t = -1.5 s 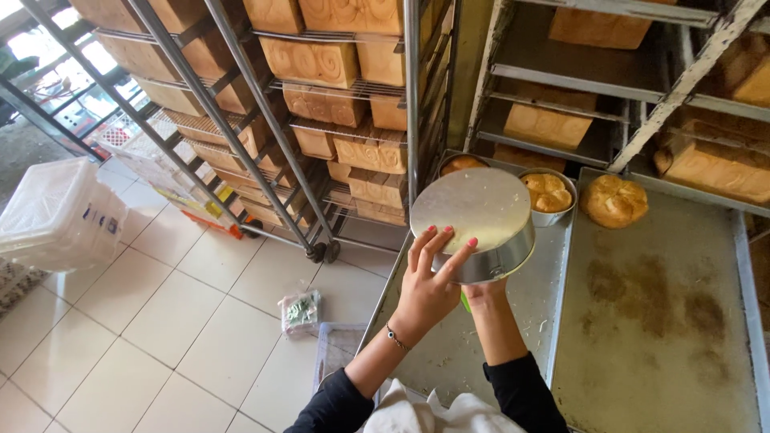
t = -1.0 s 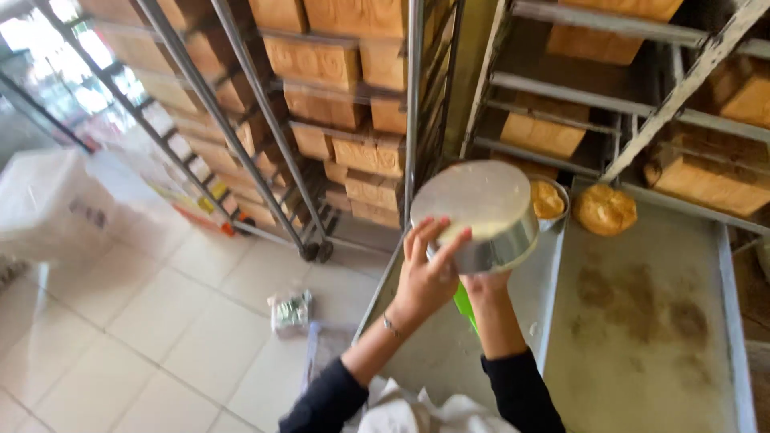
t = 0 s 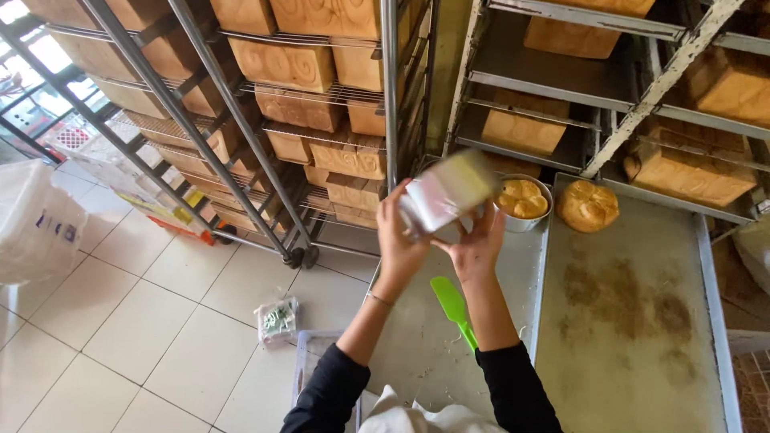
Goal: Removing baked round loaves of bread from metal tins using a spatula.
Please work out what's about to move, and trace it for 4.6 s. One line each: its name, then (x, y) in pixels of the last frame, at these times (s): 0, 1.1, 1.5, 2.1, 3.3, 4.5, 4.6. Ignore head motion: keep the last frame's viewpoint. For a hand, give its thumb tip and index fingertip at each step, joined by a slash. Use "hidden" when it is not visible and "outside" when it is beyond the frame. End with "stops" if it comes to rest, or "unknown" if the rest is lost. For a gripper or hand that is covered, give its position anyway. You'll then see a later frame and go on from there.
round metal baking tin: (448, 192) (420, 209) (421, 212) (414, 199) (475, 185) (414, 294) (412, 296)
pale golden round loaf: hidden (415, 217) (416, 217) (431, 214) (491, 223) (485, 286) (487, 290)
left hand: (426, 231)/(406, 184) (395, 254)/(376, 218) (392, 251)/(376, 221) (401, 243)/(366, 205) (454, 238)/(453, 174) (387, 286)/(383, 281) (388, 290)/(376, 281)
right hand: (512, 212)/(485, 192) (427, 206)/(440, 176) (425, 215)/(433, 191) (473, 211)/(466, 197) (519, 197)/(489, 172) (524, 291)/(498, 270) (527, 295)/(501, 272)

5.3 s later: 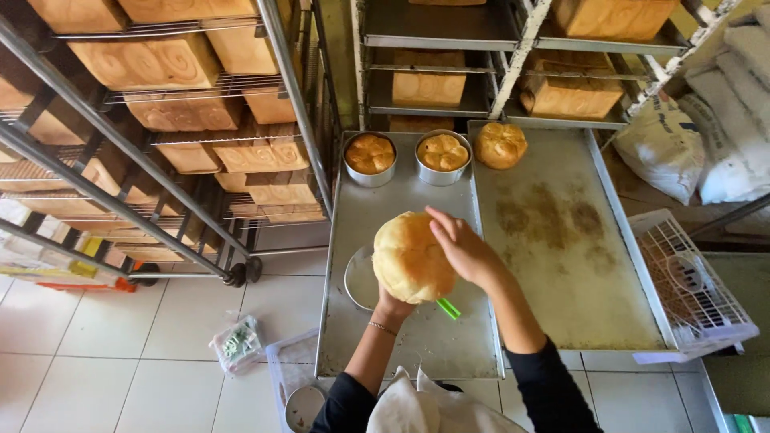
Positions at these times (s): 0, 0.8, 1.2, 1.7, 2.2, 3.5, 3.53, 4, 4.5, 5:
round metal baking tin: (365, 278) (365, 278) (365, 278) (365, 278) (365, 278) (371, 266) (370, 269) (370, 267) (377, 262) (444, 248)
pale golden round loaf: (414, 256) (466, 253) (513, 235) (515, 211) (508, 191) (506, 178) stops
left hand: (388, 248)/(417, 231) (432, 237)/(457, 234) (474, 209)/(492, 210) (471, 204)/(484, 209) (478, 180)/(474, 184) (366, 285)/(359, 285) (363, 287)/(355, 289) (359, 293)/(345, 297) (373, 287)/(354, 280) (430, 272)/(413, 259)
right hand: (435, 223)/(429, 206) (486, 249)/(472, 232) (535, 223)/(515, 223) (547, 193)/(525, 200) (529, 184)/(516, 185) (499, 205)/(493, 197) (491, 210)/(485, 202) (398, 269)/(401, 262) (406, 271)/(413, 253) (471, 266)/(483, 250)

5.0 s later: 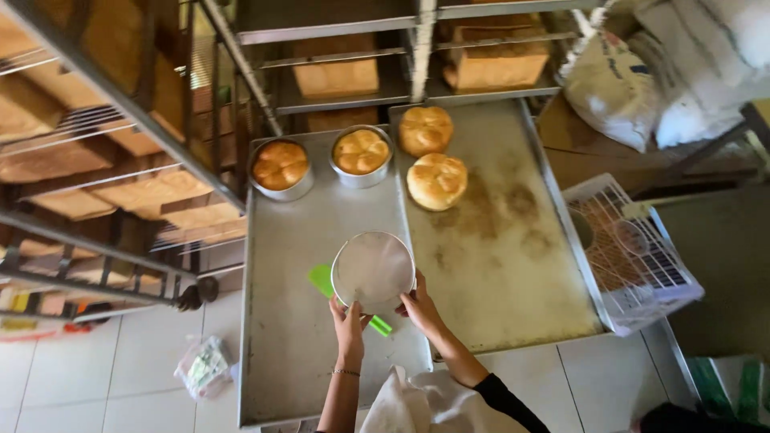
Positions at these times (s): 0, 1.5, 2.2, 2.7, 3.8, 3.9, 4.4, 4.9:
round metal baking tin: (373, 272) (529, 252) (628, 216) (605, 221) (581, 215) stops
left hand: (357, 304)/(340, 290) (519, 275)/(498, 257) (613, 238)/(592, 222) (591, 239)/(572, 233) (590, 242)/(581, 241) (586, 242)/(582, 242) (480, 269)/(476, 261) (398, 311)/(400, 302)
right hand: (400, 291)/(414, 268) (554, 281)/(568, 263) (663, 240)/(664, 226) (633, 235)/(624, 230) (624, 205)/(623, 202) (628, 201)/(629, 196) (605, 165)/(603, 152) (482, 245)/(473, 239)

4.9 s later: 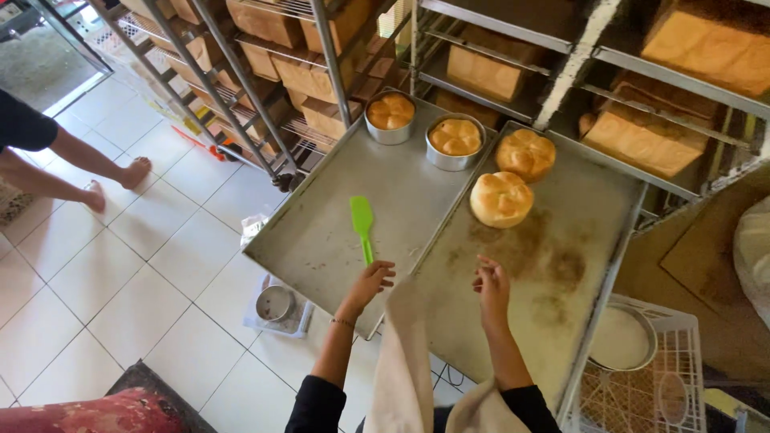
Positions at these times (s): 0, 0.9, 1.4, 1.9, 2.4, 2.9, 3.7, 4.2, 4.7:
round metal baking tin: (390, 118) (390, 118) (390, 118) (390, 118) (390, 118) (391, 118) (372, 152) (315, 157) (290, 145)
dark golden round loaf: (390, 112) (390, 112) (390, 112) (390, 112) (390, 112) (390, 116) (371, 150) (314, 154) (288, 142)
left hand: (385, 270)/(393, 268) (349, 202)/(359, 202) (329, 170)/(336, 175) (352, 161)/(358, 165) (375, 140)/(377, 148) (382, 140)/(373, 144) (345, 164)/(338, 162) (297, 169)/(300, 160) (275, 172)/(285, 154)
right hand: (484, 268)/(480, 259) (410, 207)/(404, 203) (353, 186)/(352, 182) (371, 170)/(372, 171) (391, 148)/(390, 152) (391, 136)/(390, 138) (382, 184)/(377, 185) (338, 190)/(351, 181) (364, 249)/(377, 238)

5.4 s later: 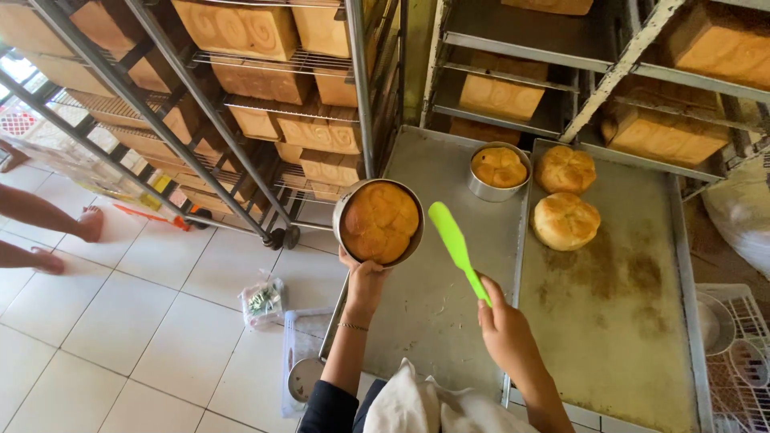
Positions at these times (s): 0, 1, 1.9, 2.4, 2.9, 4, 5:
round metal baking tin: (378, 223) (385, 228) (405, 246) (415, 257) (427, 220) (423, 204) (422, 203)
dark golden round loaf: (380, 221) (395, 231) (407, 247) (416, 262) (434, 219) (427, 204) (426, 201)
green spatula: (461, 255) (451, 249) (451, 239) (437, 238) (425, 235) (432, 245) (466, 204)
left hand: (377, 267)/(346, 238) (383, 272)/(338, 230) (381, 275)/(365, 227) (387, 271)/(388, 223) (399, 252)/(389, 202) (404, 240)/(382, 193) (409, 231)/(382, 195)
right hand: (480, 300)/(480, 276) (470, 293)/(470, 267) (475, 269)/(468, 244) (475, 268)/(456, 240) (443, 250)/(442, 222) (464, 256)/(458, 255) (483, 231)/(483, 227)

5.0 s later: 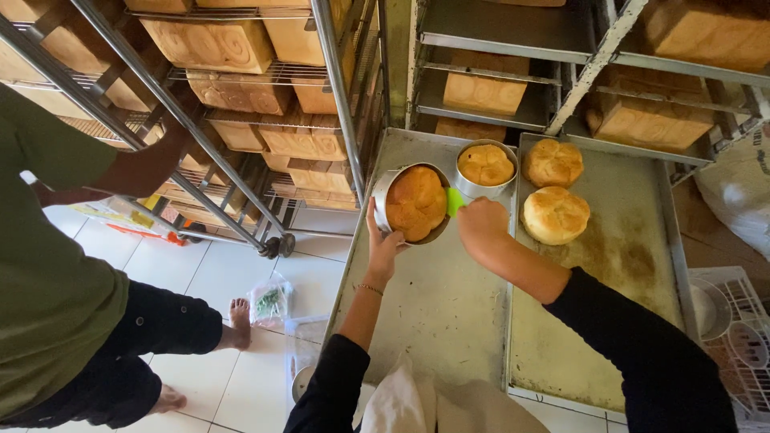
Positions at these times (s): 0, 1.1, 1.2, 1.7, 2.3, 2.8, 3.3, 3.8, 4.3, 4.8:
round metal baking tin: (411, 204) (413, 215) (411, 214) (424, 233) (419, 220) (405, 216) (399, 211) (408, 222) (410, 214) (408, 202)
dark golden round loaf: (415, 203) (417, 215) (416, 214) (426, 238) (424, 224) (406, 223) (399, 210) (408, 220) (415, 214) hidden
green spatula: (456, 202) (437, 183) (435, 182) (418, 201) (412, 215) (444, 197) (460, 265) (451, 298) stops
left hand: (401, 234)/(372, 199) (398, 239)/(375, 197) (396, 239)/(375, 197) (402, 243)/(391, 205) (400, 238)/(387, 196) (385, 235)/(368, 202) (378, 244)/(355, 204) (386, 255)/(366, 211) (395, 250)/(367, 203) (400, 244)/(385, 199)
right hand: (475, 228)/(475, 225) (469, 194)/(455, 179) (472, 195)/(457, 180) (457, 201)/(456, 198) (452, 210)/(443, 201) (505, 202)/(469, 186) (478, 291)/(483, 281) (468, 317)/(472, 303) (466, 226)/(467, 205) (466, 200)/(452, 189)

